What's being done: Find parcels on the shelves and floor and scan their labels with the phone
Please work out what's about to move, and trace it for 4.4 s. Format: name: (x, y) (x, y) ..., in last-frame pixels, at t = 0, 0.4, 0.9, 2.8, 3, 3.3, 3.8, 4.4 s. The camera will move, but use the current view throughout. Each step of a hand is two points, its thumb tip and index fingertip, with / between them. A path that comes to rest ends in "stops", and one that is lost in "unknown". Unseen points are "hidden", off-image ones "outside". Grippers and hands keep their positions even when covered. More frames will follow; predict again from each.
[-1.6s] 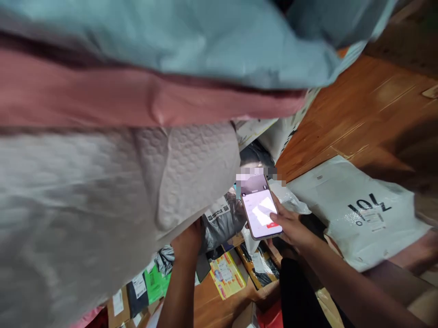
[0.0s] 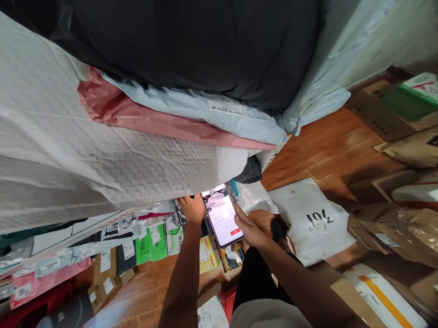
smartphone: (222, 215) (222, 214) (229, 211) (302, 220) (305, 216) (302, 211) (307, 205) (323, 215)
black plastic parcel: (250, 169) (250, 169) (250, 169) (254, 170) (253, 175) (252, 178) (245, 189) (256, 195)
gray plastic parcel: (181, 211) (180, 211) (181, 212) (209, 193) stops
left hand: (196, 196)/(197, 194) (197, 196)/(195, 191) (198, 195)/(196, 192) (226, 189)/(217, 181) unknown
right hand: (232, 217)/(226, 201) (232, 231)/(226, 200) (237, 235)/(233, 199) (312, 237)/(302, 211) (317, 233)/(303, 205) (314, 227)/(300, 200) (321, 213)/(298, 192) (340, 218)/(309, 201)

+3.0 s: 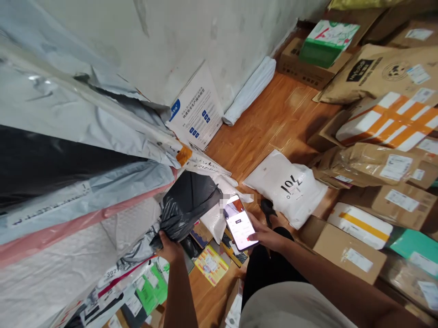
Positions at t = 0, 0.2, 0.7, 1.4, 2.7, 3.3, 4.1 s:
smartphone: (240, 222) (236, 218) (232, 215) (246, 220) (246, 235) (246, 232) (253, 236)
black plastic parcel: (190, 199) (192, 201) (189, 215) (196, 219) (203, 220) stops
right hand: (247, 238)/(240, 208) (244, 233)/(236, 205) (240, 222)/(226, 202) (253, 221)/(237, 207) (257, 242)/(243, 222) (257, 240)/(242, 219) (266, 248)/(247, 221)

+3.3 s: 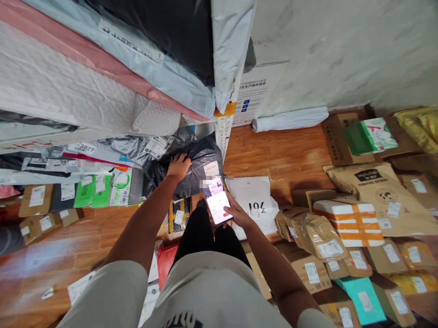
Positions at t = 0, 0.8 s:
right hand: (223, 208)/(220, 191) (225, 217)/(222, 194)

